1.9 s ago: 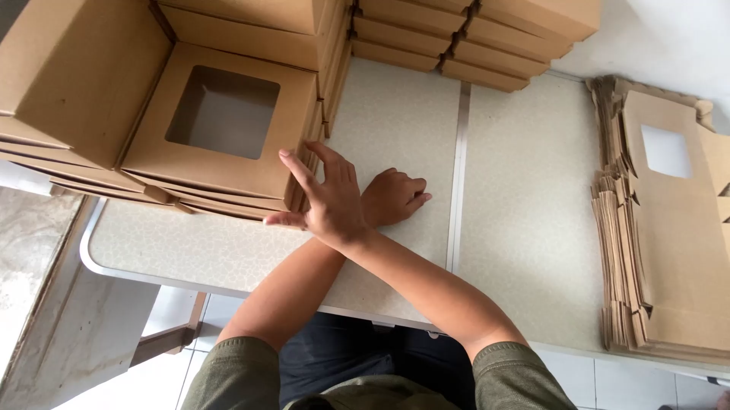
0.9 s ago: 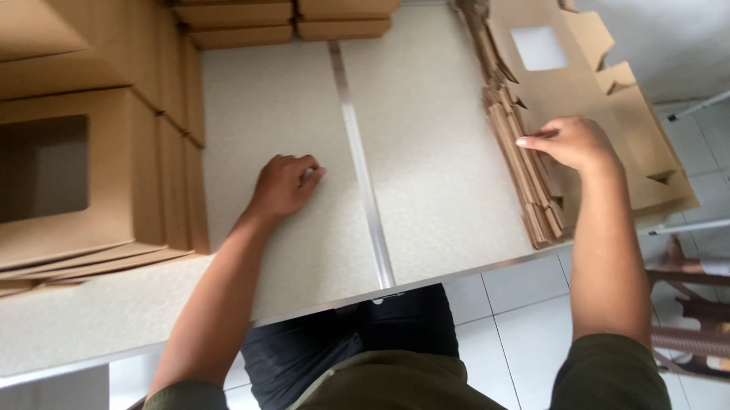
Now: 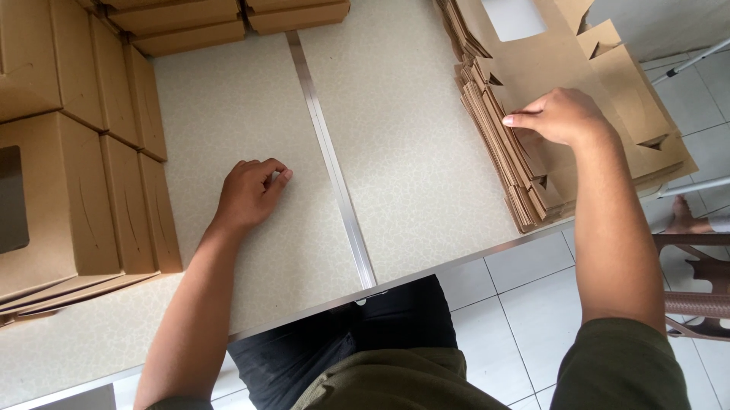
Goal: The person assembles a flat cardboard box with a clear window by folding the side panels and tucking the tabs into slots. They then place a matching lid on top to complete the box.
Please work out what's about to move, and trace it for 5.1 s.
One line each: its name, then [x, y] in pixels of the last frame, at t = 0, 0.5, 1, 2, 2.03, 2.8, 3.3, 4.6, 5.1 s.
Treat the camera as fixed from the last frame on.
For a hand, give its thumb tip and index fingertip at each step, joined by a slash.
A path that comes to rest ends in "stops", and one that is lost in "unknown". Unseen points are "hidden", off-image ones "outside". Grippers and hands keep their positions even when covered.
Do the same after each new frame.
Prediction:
flat brown cardboard box blank with clear window: [550, 80] [548, 79] [551, 76] [546, 76] [547, 75] [414, 146] [312, 176] [309, 168] [304, 165]
left hand: [286, 173]/[286, 180] [284, 173]/[286, 176] [286, 174]/[286, 180] [285, 175]/[286, 181] [285, 175]/[286, 181] [283, 177]/[286, 180] [249, 154]/[246, 167] [227, 150]/[208, 122] [333, 307]/[328, 243]
right hand: [503, 121]/[515, 120] [506, 123]/[514, 123] [526, 102]/[525, 108] [529, 106]/[537, 127] [536, 102]/[540, 115] [374, 179]/[372, 183] [267, 229]/[278, 230] [368, 147]/[372, 100] [361, 273]/[361, 235]

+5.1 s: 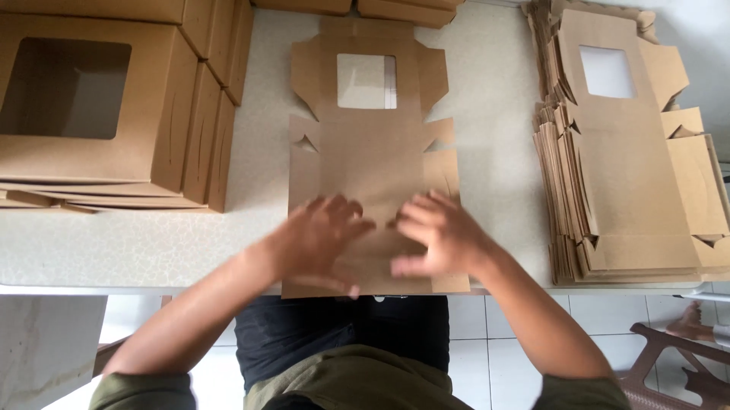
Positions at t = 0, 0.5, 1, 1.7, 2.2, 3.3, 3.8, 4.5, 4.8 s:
left hand: [356, 294]/[368, 231] [340, 284]/[332, 273] [328, 250]/[328, 246] [325, 245]/[335, 220] [327, 245]/[335, 217] [347, 251]/[344, 216] [333, 251]/[330, 215] [346, 254]/[347, 219] [322, 250]/[330, 212]
right hand: [392, 270]/[400, 234] [404, 286]/[409, 265] [410, 251]/[412, 243] [413, 251]/[420, 229] [414, 256]/[425, 225] [384, 260]/[391, 221] [408, 259]/[416, 224] [389, 253]/[407, 223] [415, 253]/[432, 223]

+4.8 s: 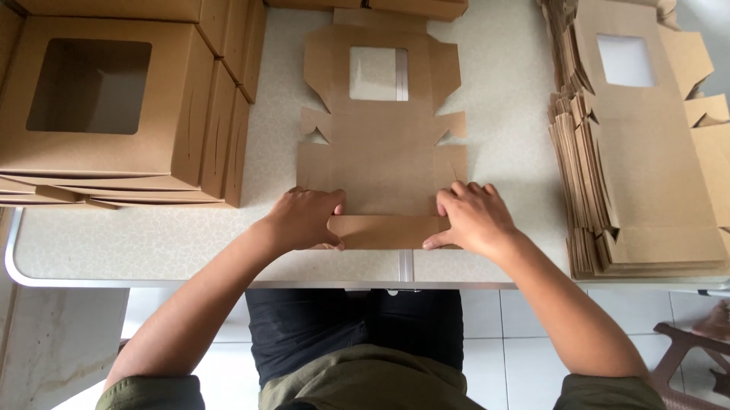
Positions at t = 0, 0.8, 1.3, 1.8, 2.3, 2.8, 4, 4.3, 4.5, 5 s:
flat brown cardboard box blank with clear window: [382, 141] [376, 140] [375, 143] [378, 152] [411, 157] [403, 135] [409, 103] stops
left hand: [335, 245]/[342, 208] [326, 245]/[328, 230] [336, 253]/[335, 253] [335, 263]/[322, 265] [335, 239]/[332, 243] [309, 192]/[329, 185] [290, 143]/[304, 145] [296, 136]/[297, 110] [305, 136]/[289, 95] [311, 127]/[298, 100]
right hand: [428, 248]/[445, 218] [445, 253]/[448, 217] [448, 262]/[433, 217] [465, 218]/[433, 204] [478, 204]/[450, 203] [419, 192]/[413, 193] [393, 164]/[395, 157] [391, 162]/[393, 154] [390, 158]/[394, 149] [395, 145]/[412, 118]

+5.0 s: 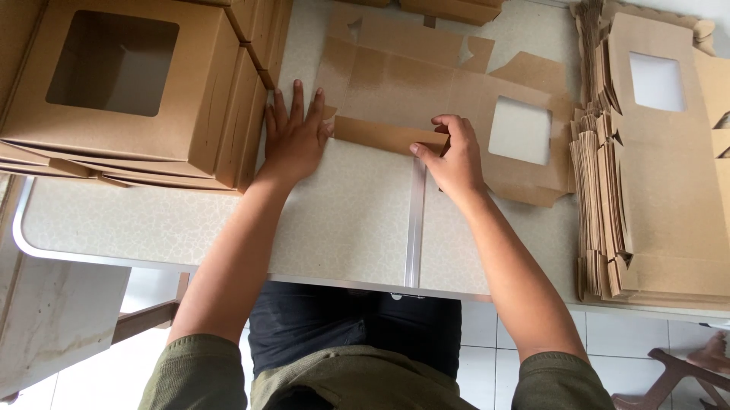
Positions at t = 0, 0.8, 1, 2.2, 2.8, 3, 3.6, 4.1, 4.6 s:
flat brown cardboard box blank with clear window: [436, 105] [438, 95] [438, 95] [415, 83] [418, 89] [420, 88] [421, 88] [413, 90] [412, 91]
left hand: [330, 122]/[320, 92] [362, 137]/[359, 95] [388, 159]/[380, 115] [378, 156]/[344, 121] [373, 160]/[353, 127] [376, 160]/[353, 127] [374, 160]/[354, 128] [385, 160]/[379, 130] [389, 163]/[393, 130]
right hand: [413, 148]/[434, 122] [400, 151]/[395, 129] [384, 161]/[396, 122] [406, 172]/[422, 133] [437, 144]/[451, 115] [431, 143]/[465, 109] [456, 150]/[466, 117] [429, 156]/[446, 123] [467, 184]/[457, 143]

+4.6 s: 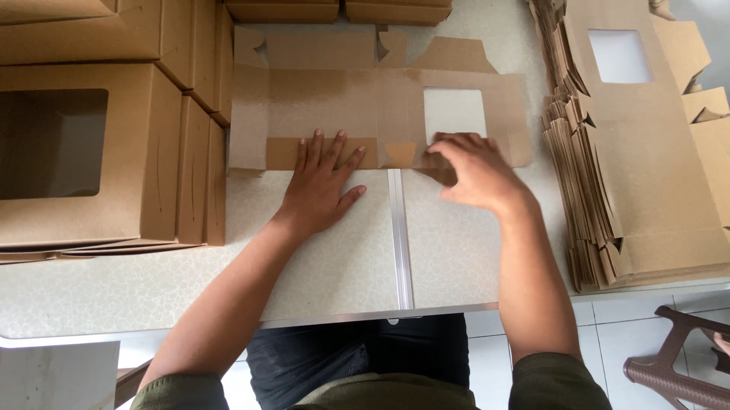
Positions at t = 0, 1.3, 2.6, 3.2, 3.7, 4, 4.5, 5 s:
flat brown cardboard box blank with clear window: [374, 108] [363, 104] [371, 110] [373, 109] [371, 114] [377, 129] stops
left hand: [363, 186]/[362, 151] [360, 188]/[360, 149] [356, 185]/[351, 145] [357, 185]/[351, 145] [350, 181]/[352, 143] [351, 186]/[360, 147] [354, 183]/[352, 169] [353, 190]/[354, 184]
right hand: [447, 194]/[430, 153] [423, 128]/[433, 90] [447, 198]/[458, 172] [483, 183]/[509, 171] [495, 183]/[510, 187] [482, 218]/[492, 219] [560, 184]/[570, 150] [538, 196]/[552, 146]

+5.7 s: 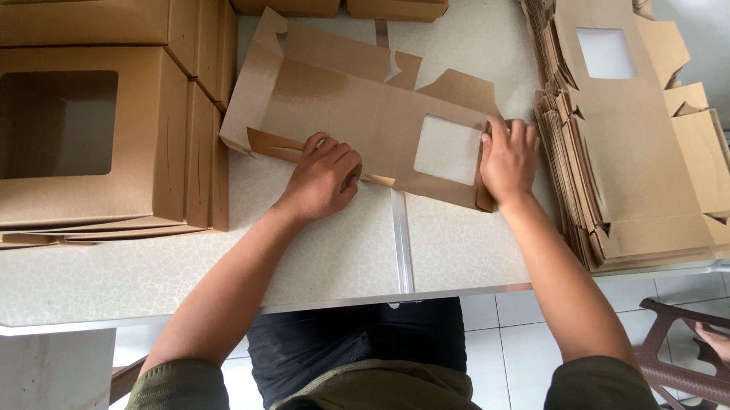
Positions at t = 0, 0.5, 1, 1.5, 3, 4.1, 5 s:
flat brown cardboard box blank with clear window: [367, 121] [360, 120] [348, 137] [343, 135] [346, 135] [350, 133] [353, 137]
left hand: [351, 179]/[355, 172] [377, 198]/[384, 178] [421, 235]/[423, 230] [439, 255]/[442, 249] [441, 253]/[432, 246] [425, 238]/[428, 239] [420, 189]/[425, 167]
right hand: [486, 135]/[490, 120] [483, 143]/[477, 125] [430, 194]/[417, 188] [446, 181]/[444, 168] [458, 155]/[465, 117] [465, 167]/[464, 150] [441, 182]/[438, 144]

